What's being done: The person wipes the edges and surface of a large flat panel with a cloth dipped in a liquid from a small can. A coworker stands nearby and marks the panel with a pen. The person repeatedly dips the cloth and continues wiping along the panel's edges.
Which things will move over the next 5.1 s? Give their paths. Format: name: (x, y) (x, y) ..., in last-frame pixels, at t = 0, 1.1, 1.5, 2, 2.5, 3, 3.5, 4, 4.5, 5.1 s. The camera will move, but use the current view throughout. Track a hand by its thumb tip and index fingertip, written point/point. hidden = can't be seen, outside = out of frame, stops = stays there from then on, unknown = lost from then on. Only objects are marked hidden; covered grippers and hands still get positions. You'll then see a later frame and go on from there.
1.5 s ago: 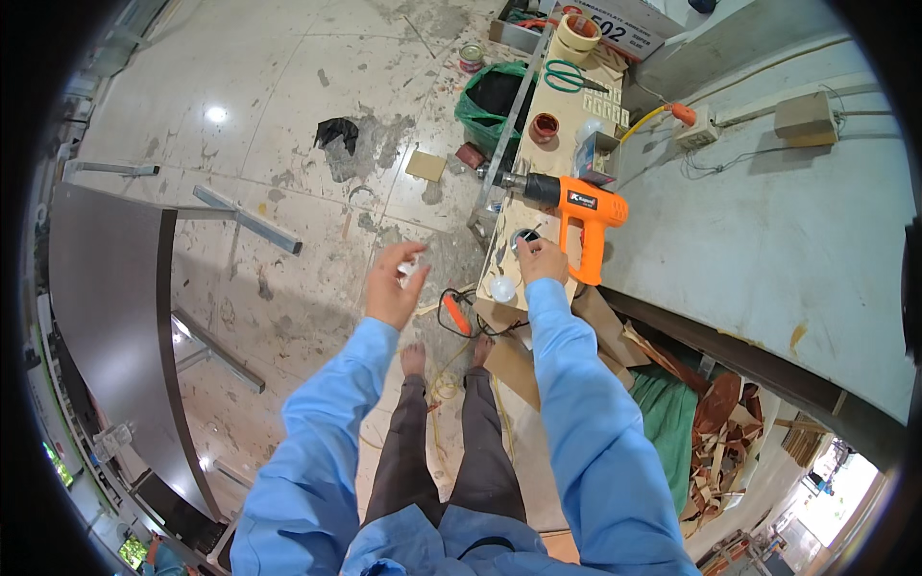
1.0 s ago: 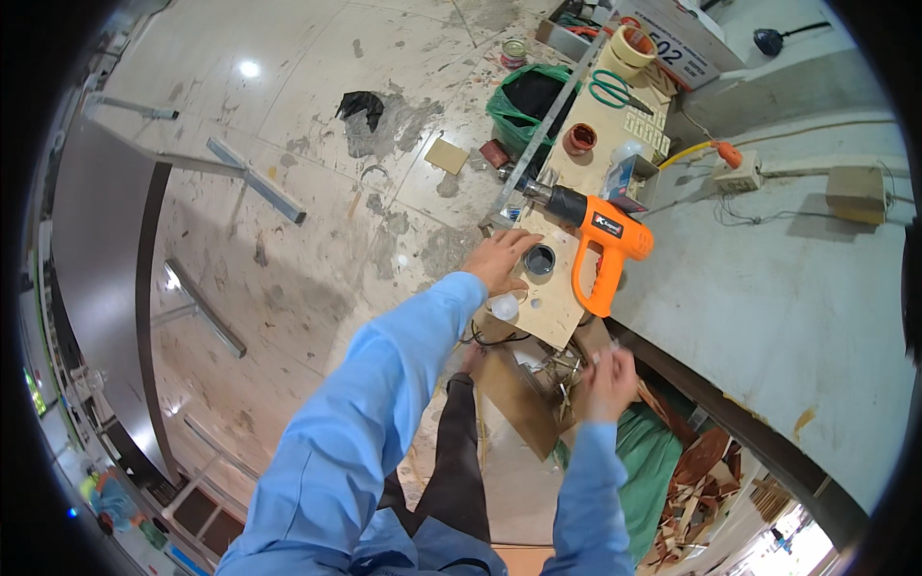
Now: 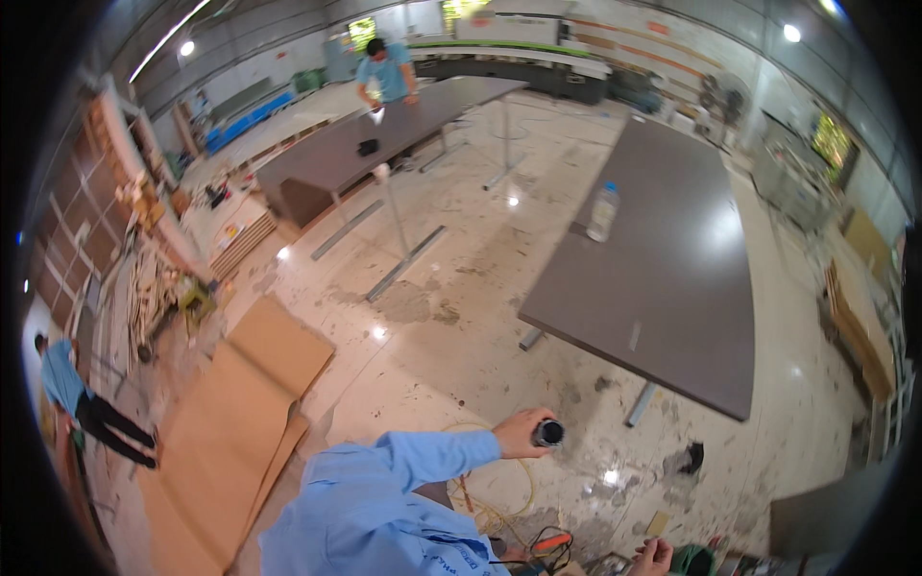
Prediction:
small can of dark liquid: (547, 432) (280, 249) (269, 222) (270, 187) (284, 171) (284, 169) (275, 174) (282, 173) (283, 172) (277, 181)
black cloth: (367, 147) (367, 147) (367, 147) (339, 174) (299, 192) (271, 159) (264, 170) (272, 166) (270, 168) (295, 210)
thin applicator stick: hidden (413, 209) (368, 159) (340, 159) (311, 160) (281, 162) (274, 172) (280, 170) (279, 172) (312, 214)
left hand: (547, 450)/(554, 419) (290, 253)/(279, 247) (277, 226)/(267, 222) (272, 192)/(269, 186) (285, 179)/(287, 170) (285, 180)/(289, 167) (275, 185)/(281, 172) (282, 183)/(288, 171) (282, 182)/(289, 169) (272, 190)/(283, 180)
right hand: (650, 540)/(656, 538) (412, 216)/(414, 216) (368, 162)/(370, 161) (339, 187)/(339, 185) (308, 198)/(310, 198) (281, 164)/(281, 162) (274, 173)/(275, 172) (280, 170)/(282, 170) (278, 173)/(279, 173) (306, 215)/(308, 218)

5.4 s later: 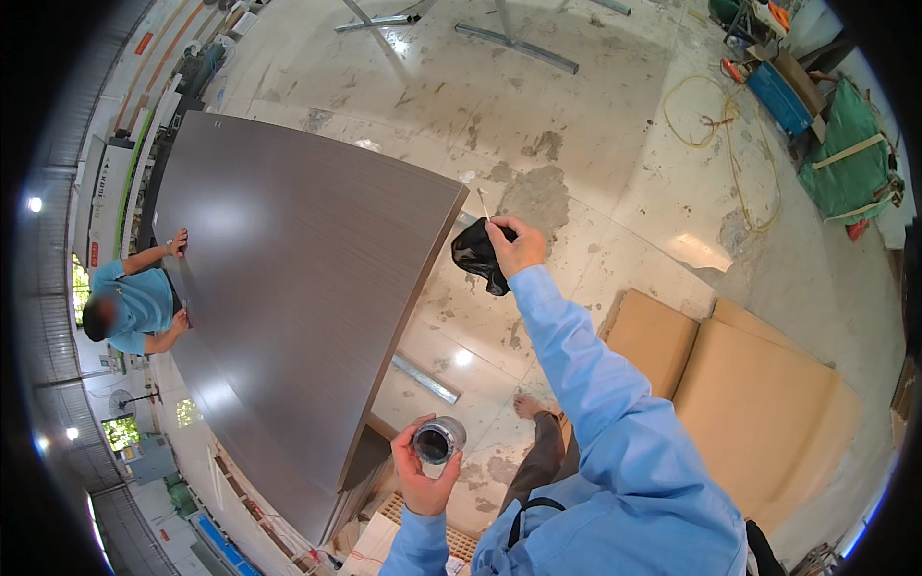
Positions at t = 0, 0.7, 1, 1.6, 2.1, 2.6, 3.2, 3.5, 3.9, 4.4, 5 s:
small can of dark liquid: (438, 439) (454, 430) (453, 428) (453, 429) (455, 431) (455, 437) (455, 443) (449, 448) (431, 450) (419, 448) (432, 447)
black cloth: (480, 253) (478, 249) (470, 251) (482, 245) (491, 218) (483, 226) (474, 272) (476, 246) (447, 309) (454, 281) (491, 223)
thin applicator stick: (484, 204) (467, 207) (469, 204) (474, 201) (471, 208) (471, 213) (460, 238) (451, 258) (434, 290) (455, 236) (471, 214)
left hand: (461, 456)/(419, 424) (479, 448)/(434, 412) (476, 446)/(433, 411) (475, 447)/(432, 411) (478, 450)/(434, 414) (479, 454)/(435, 421) (479, 459)/(434, 428) (473, 463)/(429, 433) (454, 465)/(412, 435) (441, 463)/(400, 434) (457, 460)/(413, 432)
right hand: (489, 225)/(493, 224) (474, 222)/(476, 221) (472, 223)/(474, 222) (482, 219)/(485, 215) (486, 217)/(486, 212) (487, 221)/(486, 216) (475, 247)/(473, 243) (474, 252)/(471, 248) (450, 296)/(446, 291) (463, 255)/(462, 249) (486, 223)/(487, 218)

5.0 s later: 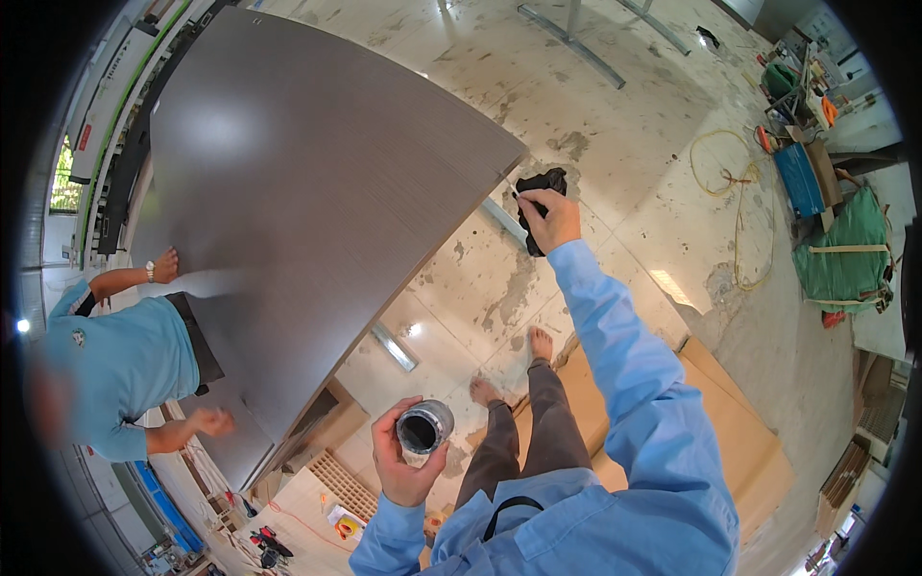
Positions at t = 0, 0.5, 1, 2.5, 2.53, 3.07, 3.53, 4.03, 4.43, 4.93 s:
small can of dark liquid: (424, 426) (430, 426) (418, 431) (387, 453) (385, 454) (372, 465) (366, 471) (349, 472) (338, 487) (331, 497)
black cloth: (539, 202) (541, 212) (497, 173) (449, 305) (451, 305) (440, 303) (422, 320) (412, 338) (395, 350) (389, 360)
thin applicator stick: (511, 186) hidden hidden (455, 253) (454, 254) (435, 272) (418, 288) (393, 326) stops
left hand: (447, 445)/(406, 407) (451, 446)/(410, 406) (441, 450)/(399, 410) (410, 465)/(366, 437) (409, 467)/(365, 439) (394, 477)/(352, 452) (388, 483)/(344, 458) (368, 486)/(330, 459) (359, 497)/(320, 474) (351, 506)/(314, 485)
right hand: (524, 200)/(526, 195) (556, 169)/(559, 165) (457, 226)/(455, 217) (455, 279)/(455, 273) (455, 279)/(455, 272) (441, 291)/(441, 284) (427, 307)/(426, 301) (413, 327)/(411, 321) (403, 336)/(400, 329) (394, 345)/(392, 340)

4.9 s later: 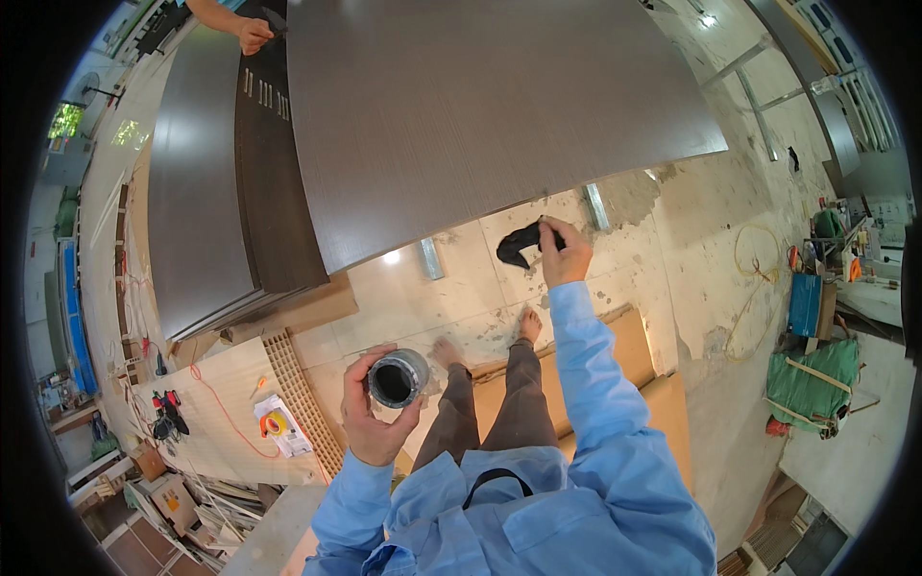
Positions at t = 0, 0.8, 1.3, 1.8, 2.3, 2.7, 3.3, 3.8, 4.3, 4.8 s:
small can of dark liquid: (398, 377) (368, 390) (360, 396) (348, 398) (340, 401) (337, 402) (335, 403) (336, 399) (340, 395) (346, 391)
black cloth: (520, 242) (481, 265) (452, 266) (450, 267) (415, 269) (399, 288) (379, 293) (377, 299) (388, 296) (440, 284)
thin applicator stick: (546, 206) (484, 227) (451, 238) (458, 235) (440, 243) (416, 253) (373, 269) (376, 268) (400, 260) (459, 239)
left hand: (419, 399)/(381, 354) (391, 409)/(350, 369) (381, 414)/(342, 376) (367, 417)/(330, 380) (362, 415)/(322, 383) (358, 415)/(319, 384) (355, 417)/(317, 386) (356, 414)/(318, 382) (360, 410)/(323, 376) (368, 405)/(329, 372)
right hand: (537, 230)/(537, 224) (493, 245)/(491, 239) (466, 254)/(462, 250) (460, 252)/(460, 248) (432, 262)/(436, 258) (410, 273)/(415, 268) (382, 283)/(386, 277) (380, 282)/(380, 278) (410, 274)/(411, 269) (449, 258)/(451, 255)

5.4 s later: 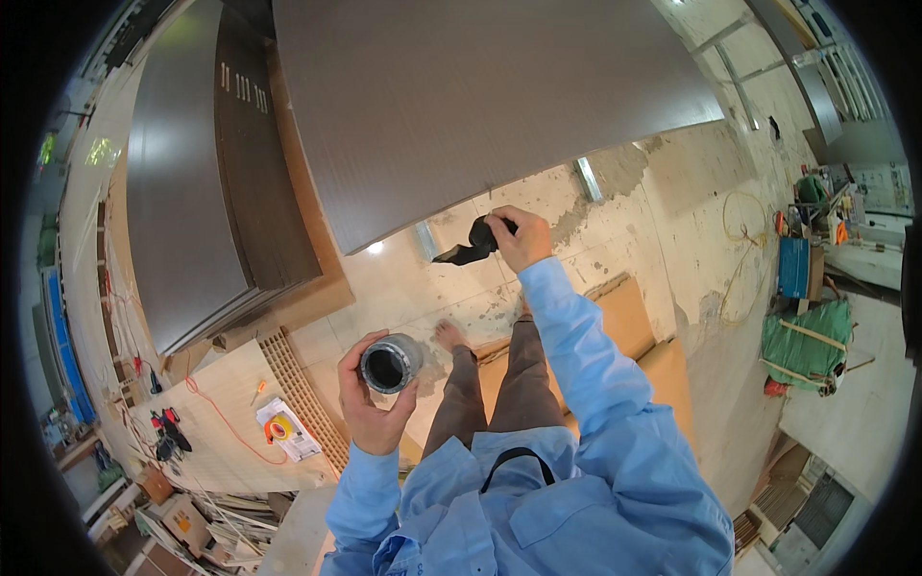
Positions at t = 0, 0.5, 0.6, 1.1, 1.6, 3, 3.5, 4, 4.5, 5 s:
small can of dark liquid: (390, 363) (417, 347) (426, 341) (466, 322) (445, 348) (226, 391) (233, 390) stops
black cloth: (477, 240) (557, 211) (570, 199) (630, 202) (686, 122) (382, 270) (398, 288) (363, 278) (394, 284) (377, 274)
thin applicator stick: (490, 202) (579, 170) (595, 165) (697, 144) hidden (390, 245) (386, 248) (384, 249) (386, 250) (392, 245)
left hand: (414, 382)/(372, 341) (441, 370)/(401, 320) (448, 366)/(410, 315) (485, 349)/(451, 293) (471, 370)/(418, 326) (245, 402)/(207, 380) (250, 398)/(212, 377) (255, 396)/(217, 373) stops
right hand: (502, 213)/(501, 211) (566, 188)/(564, 185) (582, 183)/(580, 180) (684, 153)/(684, 153) (675, 120)/(677, 115) (403, 256)/(404, 247) (399, 259)/(401, 252) (398, 262)/(399, 256) (397, 260)/(399, 253) (405, 257)/(408, 251)

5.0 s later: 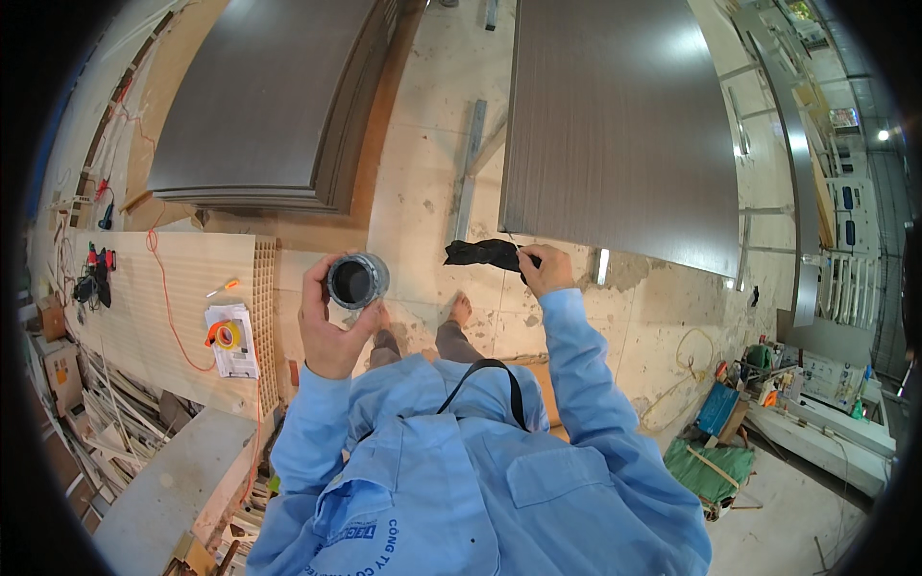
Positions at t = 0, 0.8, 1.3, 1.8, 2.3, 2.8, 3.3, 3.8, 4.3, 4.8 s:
small can of dark liquid: (357, 279) (358, 285) (361, 288) (364, 293) (354, 295) stops
thin applicator stick: (513, 240) (514, 241) (511, 242) (502, 220) (506, 231) (510, 241) stops
left hand: (375, 303)/(340, 255) (379, 308)/(342, 260) (379, 311)/(344, 263) (383, 315)/(348, 267) (373, 318)/(336, 271) stops
right hand: (520, 256)/(521, 252) (523, 255)/(523, 249) (522, 258)/(523, 254) (503, 240)/(505, 232) (509, 231)/(512, 225) (517, 255)/(518, 249) stops

